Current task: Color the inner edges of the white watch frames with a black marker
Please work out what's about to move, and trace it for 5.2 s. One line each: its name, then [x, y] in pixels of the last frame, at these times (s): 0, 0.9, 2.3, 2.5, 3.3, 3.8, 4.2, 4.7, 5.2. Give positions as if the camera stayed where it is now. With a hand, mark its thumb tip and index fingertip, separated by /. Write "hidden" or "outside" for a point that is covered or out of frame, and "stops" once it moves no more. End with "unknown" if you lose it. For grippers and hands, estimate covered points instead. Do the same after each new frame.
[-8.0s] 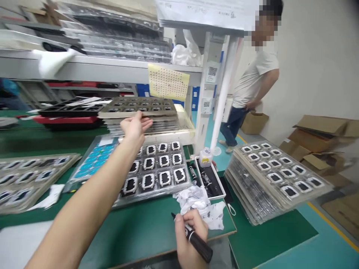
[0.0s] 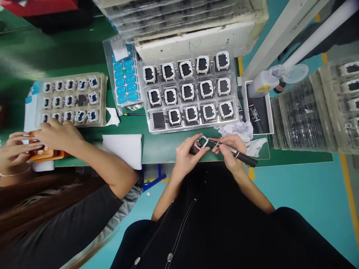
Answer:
black marker: [237, 154] [240, 152] [225, 156] [225, 157] [225, 157] [225, 157] [223, 159] [221, 161] [220, 162]
left hand: [209, 148]/[203, 134] [201, 147]/[202, 139] [205, 148]/[203, 139] [205, 148]/[202, 139] [204, 149]/[201, 141] stops
right hand: [218, 145]/[220, 143] [224, 141]/[224, 141] [208, 147]/[209, 149] [207, 147]/[209, 150] [208, 146]/[210, 148] [208, 146]/[208, 148] [205, 146]/[205, 150] stops

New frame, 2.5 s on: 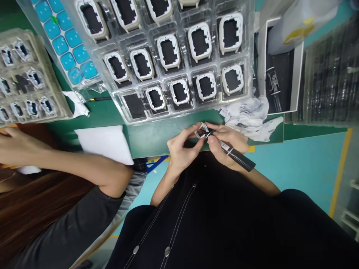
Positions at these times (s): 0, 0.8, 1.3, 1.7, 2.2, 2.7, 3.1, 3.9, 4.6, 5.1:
black marker: [230, 151] [230, 151] [230, 151] [227, 152] [224, 154] [222, 153] [224, 152] [226, 150] [230, 150] [232, 150]
left hand: [204, 137]/[200, 126] [203, 137]/[199, 127] [203, 138]/[200, 127] [203, 138]/[198, 128] [203, 138]/[197, 128] [203, 138]/[197, 128] [206, 138]/[196, 126] [205, 138]/[197, 124] [206, 139]/[198, 124] [209, 142]/[199, 124]

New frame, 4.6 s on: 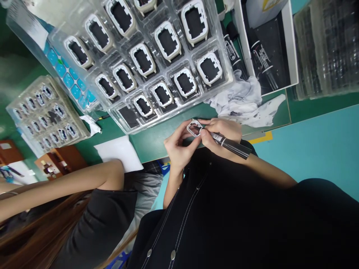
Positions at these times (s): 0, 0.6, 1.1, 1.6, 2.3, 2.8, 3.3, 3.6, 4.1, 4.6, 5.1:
black marker: [225, 142] [226, 141] [221, 143] [226, 143] [236, 140] [314, 168] hidden hidden hidden hidden hidden
white watch frame: [195, 128] [194, 128] [196, 128] [195, 129] [127, 117] stops
left hand: [202, 135]/[191, 121] [205, 137]/[192, 120] [200, 134]/[192, 121] [204, 136]/[191, 120] [136, 125]/[115, 108] [127, 136]/[113, 130] [144, 142]/[137, 139] [144, 142]/[140, 139] stops
right hand: [199, 129]/[201, 134] [201, 131]/[204, 135] [197, 128]/[200, 133] [200, 132]/[203, 135] [212, 131]/[214, 130] [299, 145]/[309, 130] [260, 77]/[268, 65] [259, 73]/[268, 62] [269, 81]/[273, 71] [263, 83]/[272, 75] [275, 72]/[277, 65]

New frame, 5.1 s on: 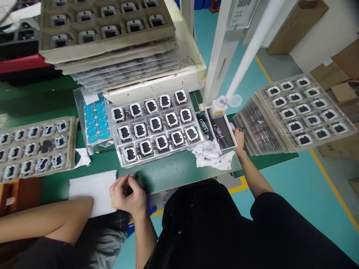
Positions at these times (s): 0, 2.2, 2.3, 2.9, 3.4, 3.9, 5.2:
black marker: hidden [211, 174] [209, 174] [194, 174] stops
white watch frame: [146, 148] [170, 170] [173, 168] stops
left hand: [130, 177]/[129, 175] [179, 175]/[171, 165] [182, 172]/[174, 162] [179, 170]/[174, 160] stops
right hand: [231, 136]/[231, 133] [208, 174]/[205, 162] unknown

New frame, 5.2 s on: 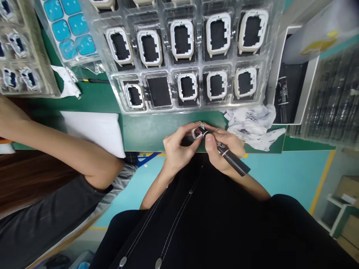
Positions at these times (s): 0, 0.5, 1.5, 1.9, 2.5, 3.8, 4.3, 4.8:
black marker: [225, 152] [224, 153] [224, 154] [223, 153] [228, 156] [225, 158] [226, 160] [228, 161]
left hand: [201, 135]/[199, 125] [201, 135]/[199, 125] [202, 136]/[199, 124] [200, 137]/[198, 126] [203, 140]/[199, 126] [201, 139]/[199, 128] [202, 140]/[196, 127] [204, 142]/[195, 126]
right hand: [204, 137]/[206, 139] [204, 136]/[207, 140] [204, 137]/[206, 143] [204, 137]/[207, 142] [207, 142]/[210, 148] [203, 142]/[204, 145] [204, 143]/[209, 154] [206, 146]/[212, 155]

